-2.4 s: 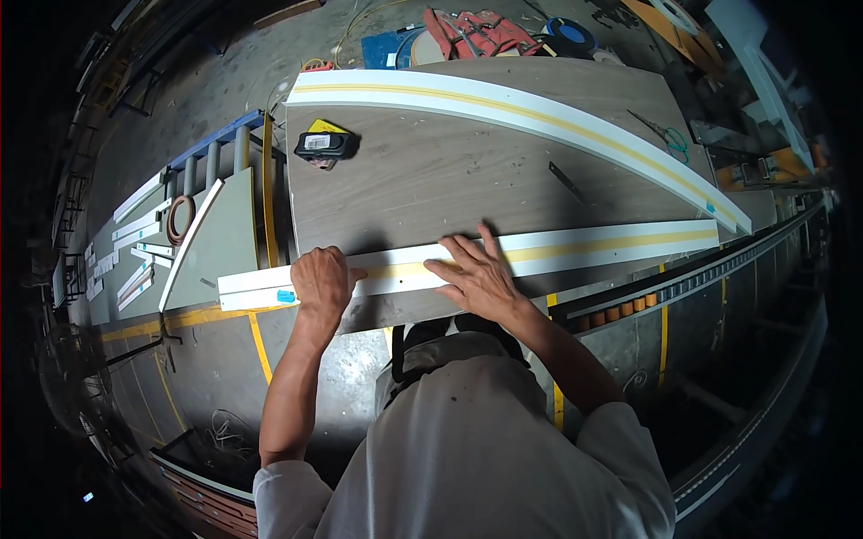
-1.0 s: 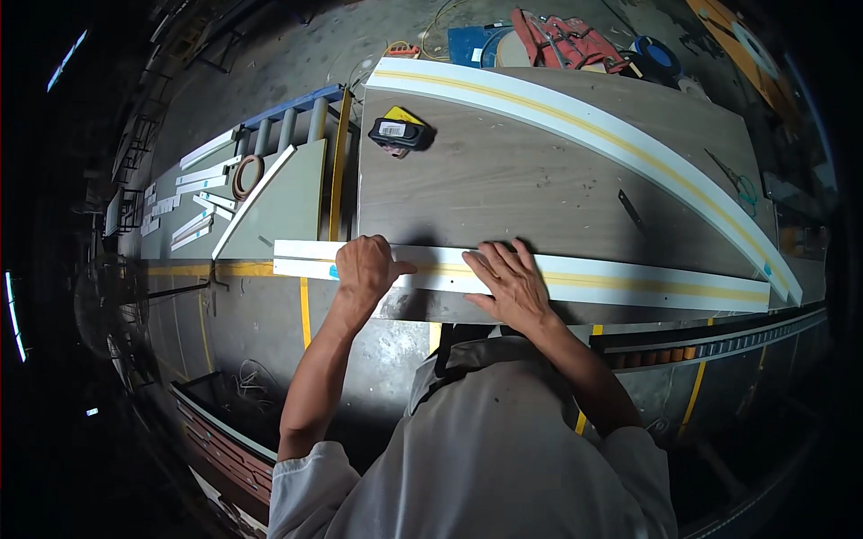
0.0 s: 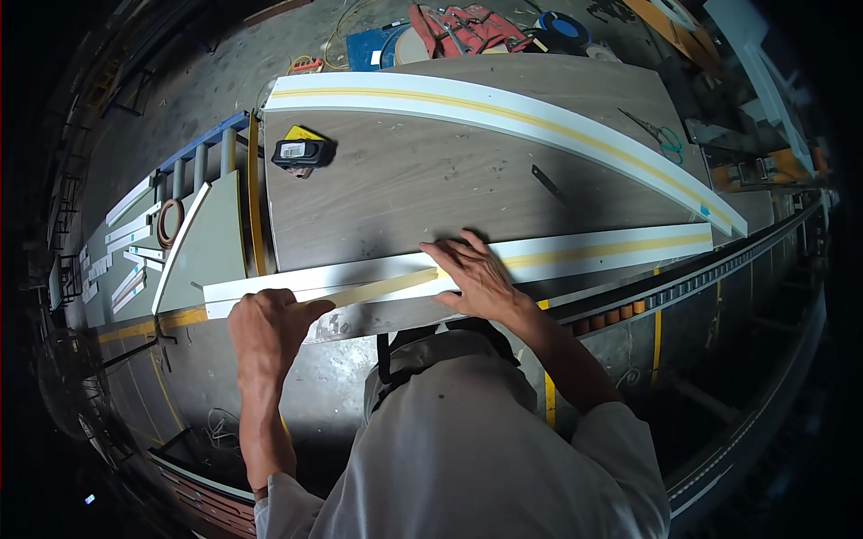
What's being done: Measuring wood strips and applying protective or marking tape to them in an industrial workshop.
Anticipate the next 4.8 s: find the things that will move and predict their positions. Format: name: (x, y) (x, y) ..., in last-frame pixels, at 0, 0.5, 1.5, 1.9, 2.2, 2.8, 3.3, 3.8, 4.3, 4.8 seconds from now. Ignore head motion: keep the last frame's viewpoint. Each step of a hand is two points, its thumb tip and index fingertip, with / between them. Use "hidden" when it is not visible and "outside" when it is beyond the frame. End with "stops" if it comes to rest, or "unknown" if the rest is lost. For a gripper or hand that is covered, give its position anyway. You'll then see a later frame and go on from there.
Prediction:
white wood strip with yellow tape: (479, 264) (491, 261) (540, 256) (520, 260) (496, 263) (473, 266) (472, 266) (471, 267) (456, 272) (514, 262)
roll of yellow masking tape: (270, 315) (266, 325) (294, 338) (243, 308) (247, 306) (283, 300) (290, 295) (291, 292) (298, 288) (288, 290)
left hand: (324, 308)/(291, 321) (326, 316)/(291, 330) (362, 360)/(317, 353) (286, 300)/(265, 303) (294, 300)/(273, 310) (322, 290)/(292, 305) (329, 286)/(300, 295) (330, 283)/(301, 291) (333, 285)/(308, 282) (324, 287)/(307, 274)
right hand: (440, 298)/(424, 244) (452, 294)/(446, 237) (514, 288)/(513, 239) (513, 286)/(512, 239) (451, 299)/(439, 245) (436, 294)/(423, 252) (438, 293)/(424, 251) (436, 293)/(424, 251) (433, 295)/(411, 273) (533, 297)/(550, 255)

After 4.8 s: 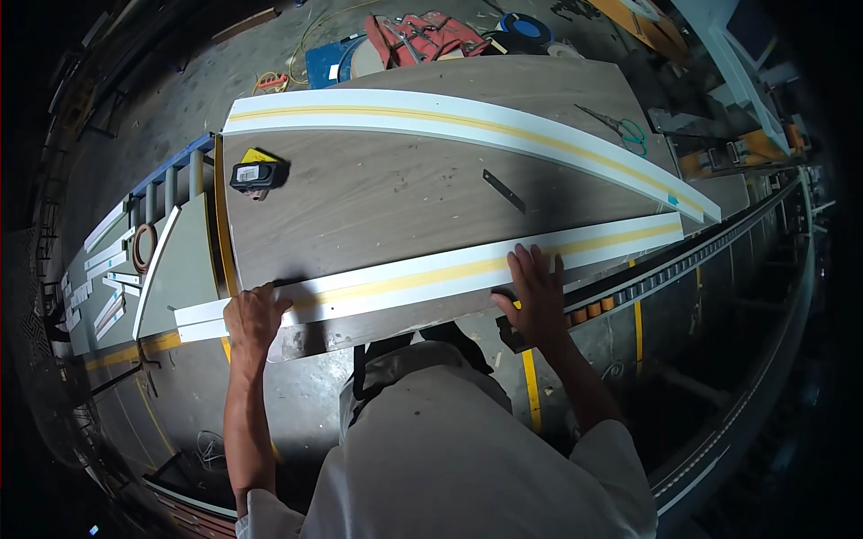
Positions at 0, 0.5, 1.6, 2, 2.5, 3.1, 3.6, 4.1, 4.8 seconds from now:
white wood strip with yellow tape: (472, 268) (405, 282) (270, 314) (291, 309) (293, 307) (342, 296) (318, 302) (318, 300) (396, 286)
roll of yellow masking tape: (254, 310) (265, 317) (160, 327) (170, 328) (174, 327) (173, 325) (182, 324) (180, 325) (156, 349)
left hand: (287, 306)/(271, 293) (301, 297)/(282, 300) (178, 324)/(178, 318) (188, 324)/(188, 317) (192, 323)/(193, 316) (192, 325)/(189, 321) (196, 323)/(197, 321) (192, 327)/(194, 319) (162, 341)/(153, 321)
right hand: (495, 302)/(508, 259) (323, 334)/(323, 292) (264, 335)/(246, 288) (234, 335)/(210, 303) (236, 333)/(210, 317) (339, 331)/(339, 293) (227, 360)/(221, 311) (207, 359)/(199, 315) (210, 363)/(194, 317)

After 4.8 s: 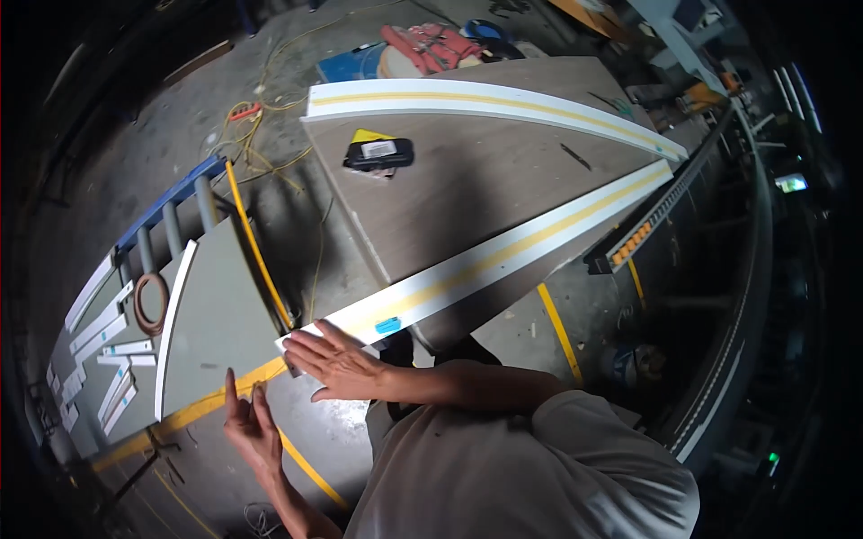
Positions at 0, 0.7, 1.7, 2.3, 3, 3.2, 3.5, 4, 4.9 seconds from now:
white wood strip with yellow tape: (533, 240) (527, 211) (522, 234) (545, 228) (539, 204) (562, 207) stops
roll of yellow masking tape: (247, 407) (485, 253) (613, 210) (652, 205) (650, 187) (658, 181) (670, 177) (672, 178) (638, 185)
left hand: (255, 392)/(230, 370) (485, 264)/(475, 228) (617, 227)/(611, 206) (657, 214)/(647, 201) (654, 200)/(646, 181) (665, 189)/(648, 170) (672, 182)/(663, 163) (676, 181)/(671, 168) (643, 186)/(638, 185)
right hand: (316, 403)/(287, 350) (573, 226)/(591, 193) (662, 186)/(659, 160) (671, 195)/(658, 183) (657, 175)/(654, 181) (659, 180)/(662, 188) (673, 176)/(666, 181) (676, 180)/(674, 182) (659, 180)/(660, 183)

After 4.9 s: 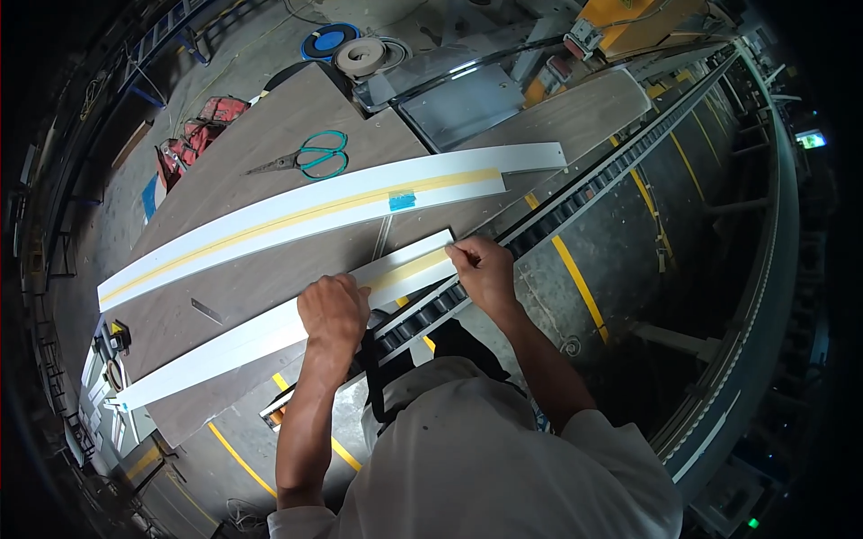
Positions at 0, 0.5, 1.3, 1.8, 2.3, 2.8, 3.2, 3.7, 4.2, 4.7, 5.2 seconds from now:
roll of yellow masking tape: (344, 299) (336, 300) (335, 301) (324, 300) (199, 355) (226, 339) (225, 343) (225, 348) (224, 349) (227, 346) (282, 315)
left hand: (364, 292)/(349, 295) (361, 288)/(343, 288) (358, 289)/(346, 288) (359, 286)/(346, 287) (221, 351)/(219, 341) (238, 336)/(236, 333) (236, 342)/(235, 334) (239, 340)/(236, 336) (236, 346)/(235, 339) (244, 343)/(241, 335) (306, 308)/(301, 302)
right hand: (450, 249)/(458, 252) (448, 249)/(457, 253) (442, 286)/(471, 236) (368, 331)/(377, 274) (389, 320)/(389, 268) (367, 320)/(375, 273) (306, 351)/(307, 302) (277, 352)/(263, 321) (345, 328)/(340, 286) (306, 340)/(288, 304) (352, 319)/(343, 273)

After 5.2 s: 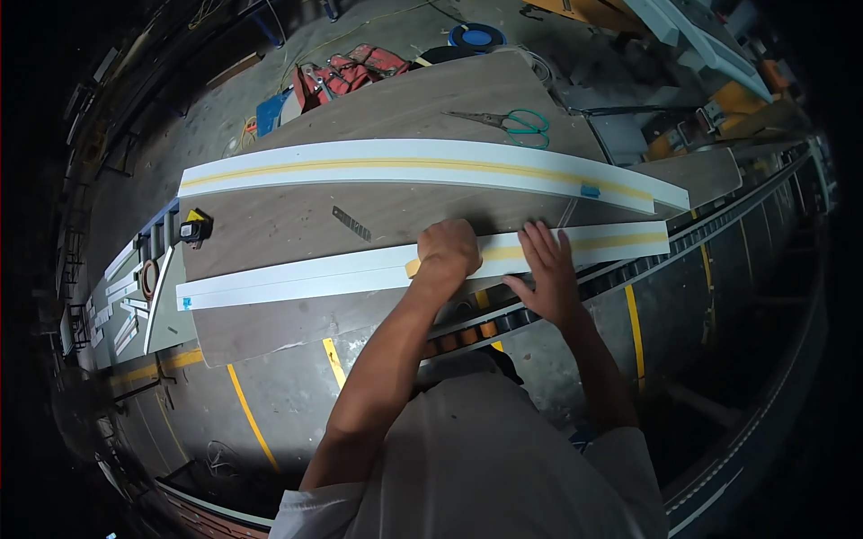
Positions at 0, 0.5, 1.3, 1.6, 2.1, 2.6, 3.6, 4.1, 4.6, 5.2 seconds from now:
white wood strip with yellow tape: (411, 265) (388, 268) (365, 270) (352, 271) (336, 274) (318, 278) (242, 287) (242, 284) (240, 286) (264, 279)
roll of yellow masking tape: (437, 256) (434, 258) (217, 287) (222, 285) (222, 290) (225, 293) (163, 306) (166, 305) (167, 309) (210, 334)
left hand: (470, 256)/(460, 250) (472, 254)/(446, 250) (247, 283)/(247, 280) (244, 282)/(246, 277) (246, 282)/(249, 279) (253, 279)/(254, 283) (188, 298)/(189, 293) (188, 298)/(190, 294) (189, 302)/(189, 300) (239, 352)/(227, 331)
right hand: (510, 279)/(524, 233) (459, 289)/(486, 245) (482, 284)/(507, 240) (425, 295)/(446, 250) (308, 317)/(320, 269) (267, 323)/(271, 278) (276, 322)/(272, 276) (202, 331)/(195, 291) (203, 329)/(197, 293) (252, 329)/(246, 287)

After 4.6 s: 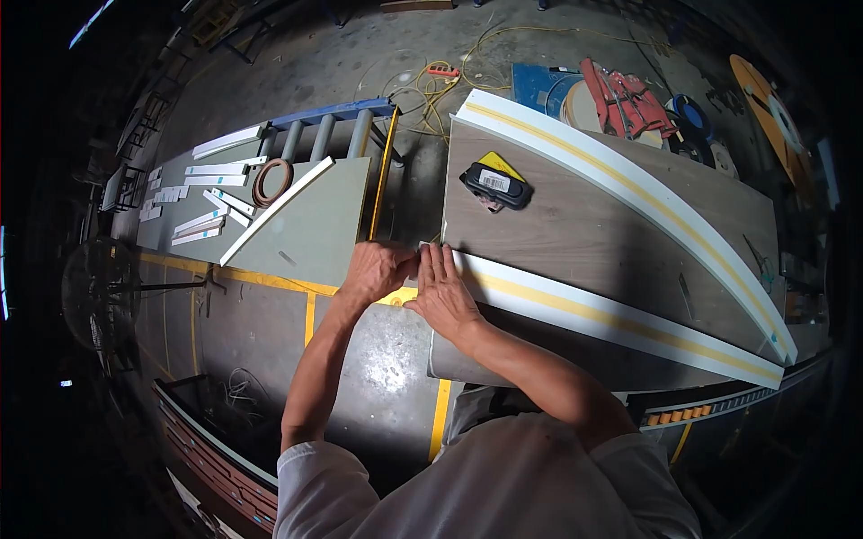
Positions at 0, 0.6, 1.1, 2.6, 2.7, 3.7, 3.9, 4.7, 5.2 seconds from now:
roll of yellow masking tape: (384, 267) (482, 342) (492, 337) stops
stacked pair of taped white strips: (657, 206) (657, 206) (657, 206) (669, 247) (671, 244) (662, 293) (662, 294) (743, 317) (759, 324)
left hand: (411, 265)/(406, 260) (481, 363)/(486, 337) (430, 251)/(399, 227) (716, 287)/(697, 285) (712, 281)/(696, 282) (681, 298)/(680, 292) (673, 297)/(672, 291) (704, 324)/(696, 327) (723, 336)/(713, 333)
right hand: (410, 306)/(422, 256) (519, 343)/(544, 295) (715, 366)/(740, 351) (765, 358)/(782, 333) (767, 362)/(783, 336) (767, 363)/(780, 334) (764, 362)/(776, 332) (761, 344)/(778, 316) (765, 352)/(773, 343)

